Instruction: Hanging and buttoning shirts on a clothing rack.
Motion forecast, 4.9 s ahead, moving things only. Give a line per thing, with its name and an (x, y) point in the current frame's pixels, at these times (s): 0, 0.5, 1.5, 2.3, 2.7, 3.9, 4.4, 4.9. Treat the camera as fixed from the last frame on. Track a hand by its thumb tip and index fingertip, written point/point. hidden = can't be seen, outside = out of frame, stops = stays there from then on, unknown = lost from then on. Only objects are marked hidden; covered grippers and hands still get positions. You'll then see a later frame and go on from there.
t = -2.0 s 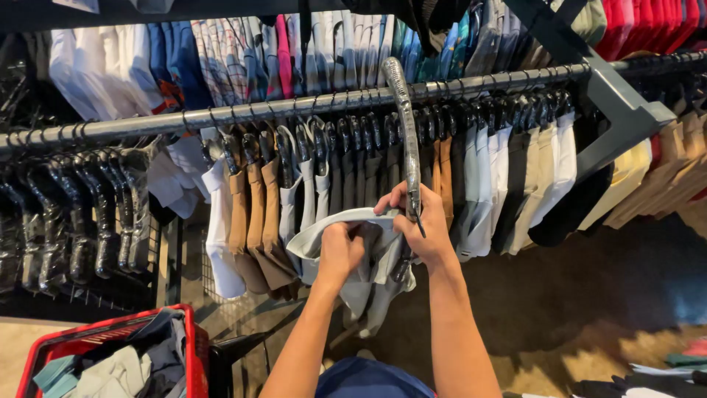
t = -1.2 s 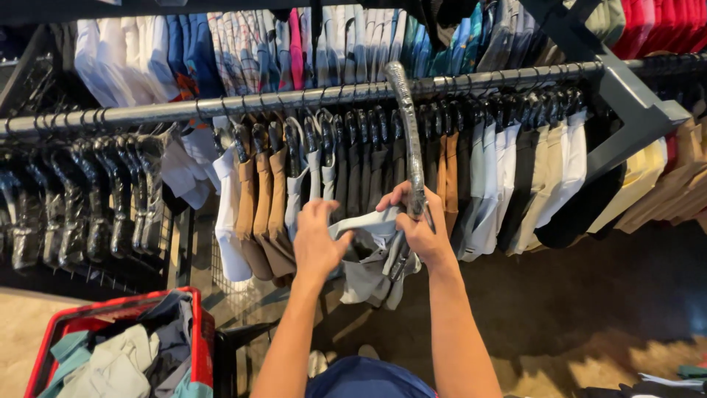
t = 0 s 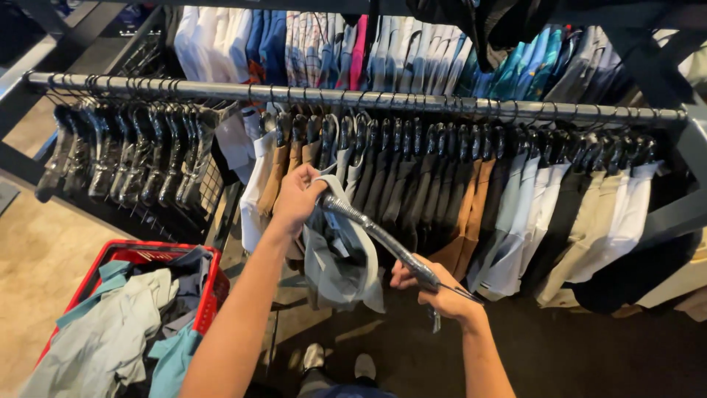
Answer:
light grey polo shirt: (342, 256) (343, 259) (313, 258) (235, 242) (222, 229) (268, 190) (279, 186) (251, 181)
black plastic-wrapped hanger: (407, 261) (385, 243) (340, 208) (299, 171) (285, 150) (314, 131) (321, 133) (303, 89)
left hand: (326, 183)/(320, 185) (380, 232)/(373, 223) (292, 212)/(310, 192) (203, 183)/(212, 162) (179, 163)/(185, 142) (231, 120)/(242, 101) (264, 133)/(275, 114) (229, 91)/(225, 69)
right hand: (421, 302)/(398, 272) (382, 257)/(378, 233) (383, 239)/(383, 231) (356, 206)/(351, 182) (351, 189)/(341, 168) (391, 150)/(366, 145) (353, 126)/(357, 132) (295, 105)/(299, 79)

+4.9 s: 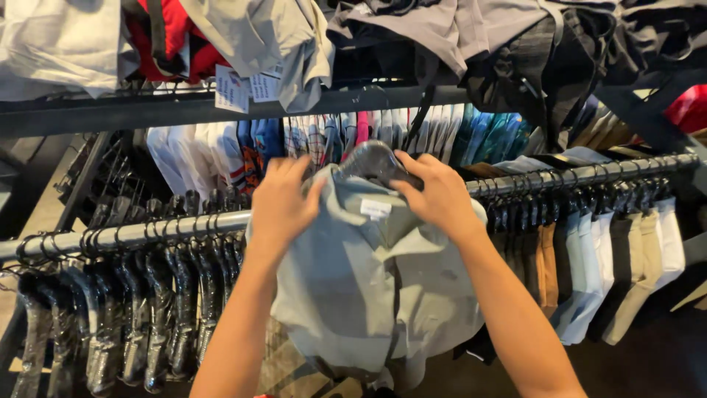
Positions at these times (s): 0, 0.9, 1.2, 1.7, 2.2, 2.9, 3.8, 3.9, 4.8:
light grey polo shirt: (370, 282) (377, 254) (372, 257) (373, 276) (374, 270) (389, 259) (399, 249) stops
black plastic-wrapped hanger: (373, 161) (361, 143) (355, 143) stops
left hand: (321, 185)/(311, 161) (356, 167)/(355, 169) (374, 211)/(372, 202) (374, 210)/(376, 211) (381, 210)/(382, 208) (383, 206)/(388, 201) (386, 198)/(390, 192) (384, 199)/(389, 194) (389, 203)/(388, 194)
right hand: (395, 186)/(395, 157) (398, 147)/(402, 134) (398, 211)/(410, 234) (388, 212)/(393, 209) (387, 208)/(387, 210) (392, 200)/(392, 200) (393, 201)/(394, 195) (393, 201)/(393, 196) (390, 197)/(394, 194)

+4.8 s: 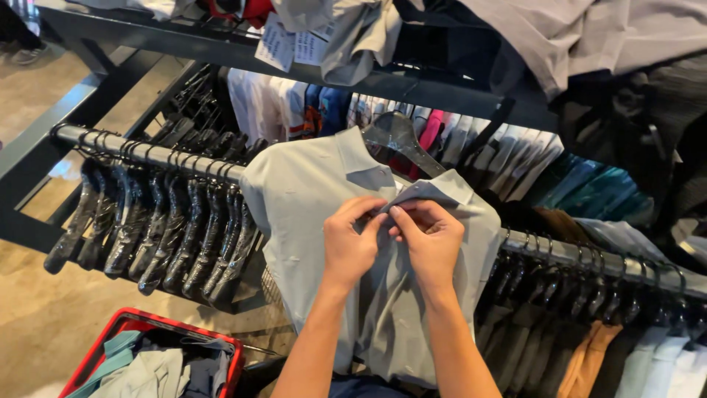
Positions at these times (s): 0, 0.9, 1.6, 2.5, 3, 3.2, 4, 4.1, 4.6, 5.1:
light grey polo shirt: (376, 271) (376, 273) (356, 273) (332, 267) (327, 265) (330, 267) (361, 269) stops
left hand: (387, 216)/(387, 205) (380, 215)/(390, 210) (378, 216)/(379, 215) (363, 214)/(366, 216) (366, 226)/(365, 208) (357, 216)/(363, 210) (375, 214)/(382, 206) (376, 213)/(383, 204) (372, 214)/(381, 184) (376, 209)/(378, 195)
right hand: (394, 209)/(401, 207) (385, 214)/(398, 213) (392, 230)/(393, 225) (374, 227)/(373, 222) (382, 224)/(379, 211) (380, 222)/(376, 213) (380, 218)/(384, 211) (381, 217)/(383, 208) (379, 217)/(380, 211) (383, 219)/(381, 214)

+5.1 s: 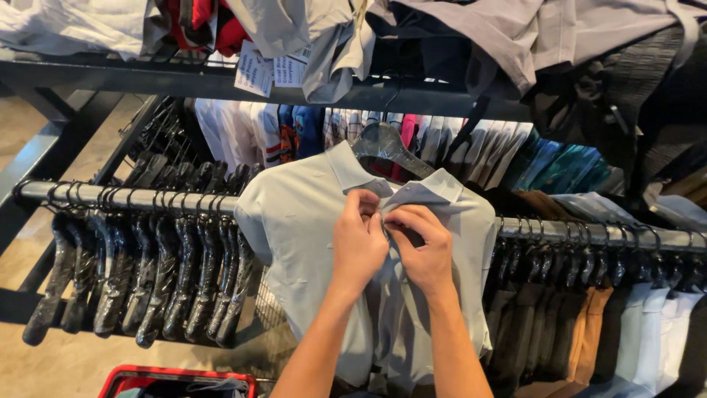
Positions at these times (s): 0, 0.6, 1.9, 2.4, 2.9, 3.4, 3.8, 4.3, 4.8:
light grey polo shirt: (373, 279) (354, 276) (353, 271) (361, 272) (356, 275) (346, 280) (340, 277) (335, 270) (333, 264)
left hand: (377, 214)/(378, 200) (366, 186)/(365, 177) (375, 188)/(369, 174) (367, 175)/(371, 163) (358, 183)/(359, 180) (358, 189)/(355, 180) (355, 188)/(348, 181) (348, 187)/(345, 186) (348, 187)/(347, 183)
right hand: (388, 223)/(386, 218) (400, 195)/(397, 192) (372, 179)/(369, 174) (367, 174)/(373, 169) (361, 183)/(371, 184) (364, 184)/(367, 177) (365, 181)/(366, 182) (363, 173)/(373, 181) (358, 175)/(372, 184)

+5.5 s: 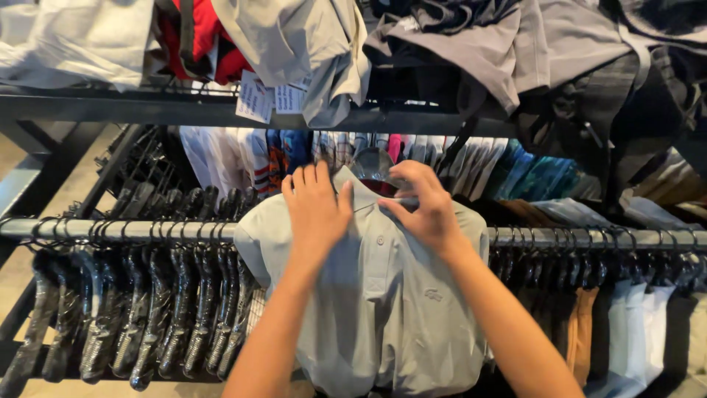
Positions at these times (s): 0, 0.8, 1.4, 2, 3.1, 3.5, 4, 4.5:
light grey polo shirt: (373, 293) (403, 284) (424, 335) (387, 372) (311, 370) (315, 320) (337, 292) (340, 303)
black plastic-wrapped hanger: (373, 164) (395, 156) (400, 241) (378, 292) (315, 269) (321, 259) (365, 259) (359, 261)
left hand: (351, 182)/(324, 165) (377, 179)/(357, 158) (418, 227)/(377, 190) (328, 320)/(317, 307) (320, 286)/(312, 262) (327, 273)/(322, 240) (370, 275)/(369, 260) (360, 279)/(365, 272)
right hand: (379, 198)/(390, 174) (426, 184)/(427, 167) (429, 258)/(417, 244) (417, 322)/(419, 289) (315, 293)/(318, 283) (330, 282)/(339, 271) (376, 286)/(376, 280) (367, 288)/(371, 282)

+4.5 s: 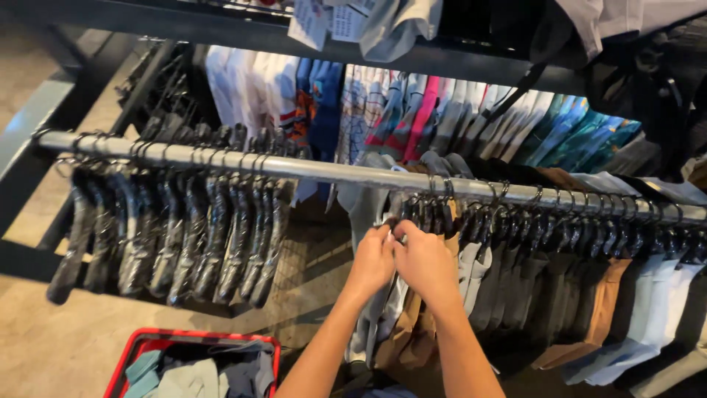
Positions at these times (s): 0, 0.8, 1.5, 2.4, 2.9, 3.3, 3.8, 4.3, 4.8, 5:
black plastic-wrapped hanger: (274, 238) (293, 223) (125, 354) (184, 343) (330, 290) (502, 270) (506, 268) (628, 302) outside outside
pale grey-green polo shirt: (190, 381) (190, 381) outside outside outside (358, 393) outside (400, 364) (433, 367) (449, 354)
left hand: (390, 237)/(393, 231) (281, 271)/(279, 250) outside outside (292, 370)/(292, 353) (314, 384)/(331, 339) outside/(537, 317) (427, 335)/(424, 323) (430, 319)/(404, 323) (483, 276)/(490, 299)
right hand: (395, 247)/(399, 241) (283, 243)/(291, 232) outside/(141, 397) (211, 386)/(204, 374) (339, 343)/(343, 329) (485, 319)/(500, 316) (492, 322)/(500, 307) (548, 337)/(571, 336) (670, 349)/(692, 346) (656, 329)/(694, 297)

